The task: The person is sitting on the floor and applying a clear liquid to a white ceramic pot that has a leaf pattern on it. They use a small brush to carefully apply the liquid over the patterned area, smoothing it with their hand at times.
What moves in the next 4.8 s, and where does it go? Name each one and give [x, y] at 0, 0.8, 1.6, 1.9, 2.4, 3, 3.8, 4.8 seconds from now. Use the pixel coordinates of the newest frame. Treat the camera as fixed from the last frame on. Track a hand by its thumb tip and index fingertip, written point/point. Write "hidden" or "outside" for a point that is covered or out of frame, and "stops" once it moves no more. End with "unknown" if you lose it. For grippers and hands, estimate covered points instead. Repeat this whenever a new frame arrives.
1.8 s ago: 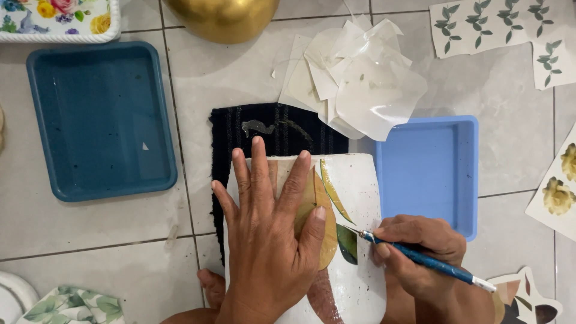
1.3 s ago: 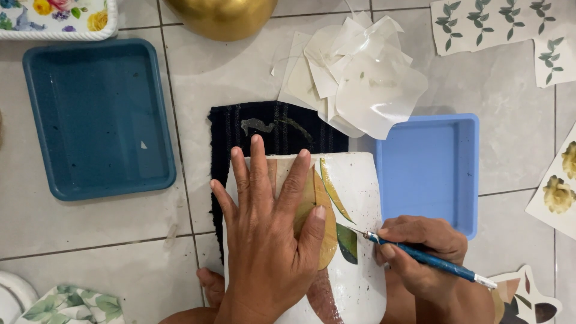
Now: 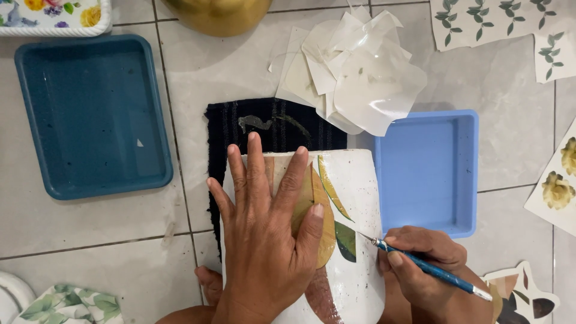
blue-handled craft tool: [427, 267] [433, 264] [392, 270] [392, 270] [391, 269] [390, 272] [400, 271] [410, 272]
right hand: [394, 258]/[392, 242] [391, 233]/[392, 223] [353, 236]/[355, 225] [353, 234]/[356, 224] [352, 235]/[355, 224] [353, 244]/[356, 227] [362, 250]/[361, 234] [372, 246]/[371, 236]

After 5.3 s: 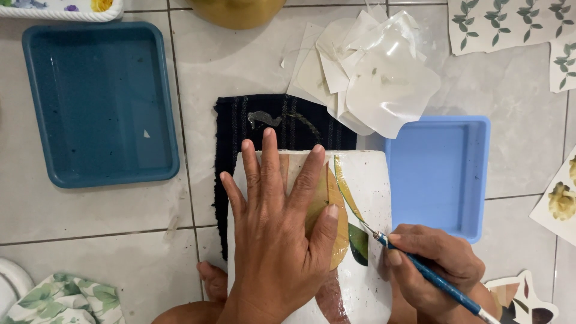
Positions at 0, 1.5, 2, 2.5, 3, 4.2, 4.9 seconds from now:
blue-handled craft tool: [432, 277] [445, 252] [447, 242] [460, 256] [441, 253] [469, 280] outside
white ceramic pot with leaf pattern: [313, 241] [313, 240] [314, 240] [313, 241] [311, 239] [313, 243] [364, 228]
left hand: [331, 208]/[319, 147] [333, 206]/[321, 148] [334, 208]/[321, 148] [333, 207]/[320, 148] [330, 208]/[319, 148] [332, 206]/[319, 148] [375, 222]/[362, 176]
right hand: [389, 252]/[390, 239] [403, 244]/[399, 231] [410, 239]/[405, 228] [407, 240]/[408, 231] [386, 230]/[388, 222] [420, 256]/[417, 251] [480, 304]/[472, 301]

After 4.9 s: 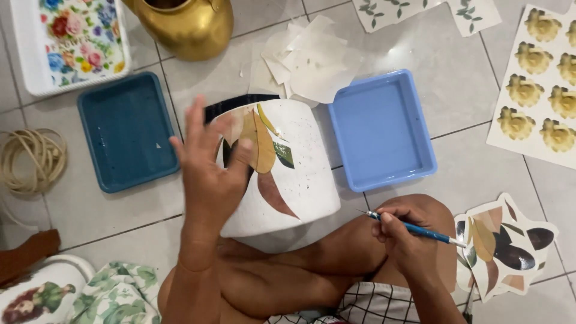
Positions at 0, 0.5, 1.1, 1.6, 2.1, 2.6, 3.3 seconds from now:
blue-handled craft tool: [416, 229] [417, 237] [397, 251] [392, 243] [388, 243] stops
white ceramic pot with leaf pattern: [272, 168] [270, 170] [258, 189] stops
left hand: [248, 142]/[239, 120] [312, 167]/[299, 162] [307, 129]/[305, 138] [277, 61]/[289, 40] [269, 54]/[280, 35] [285, 60]/[279, 43] [289, 31]/[288, 43]
right hand: [385, 213]/[381, 214] [390, 223]/[386, 224] [371, 238]/[368, 243] [366, 231]/[361, 233] [362, 231]/[358, 229] stops

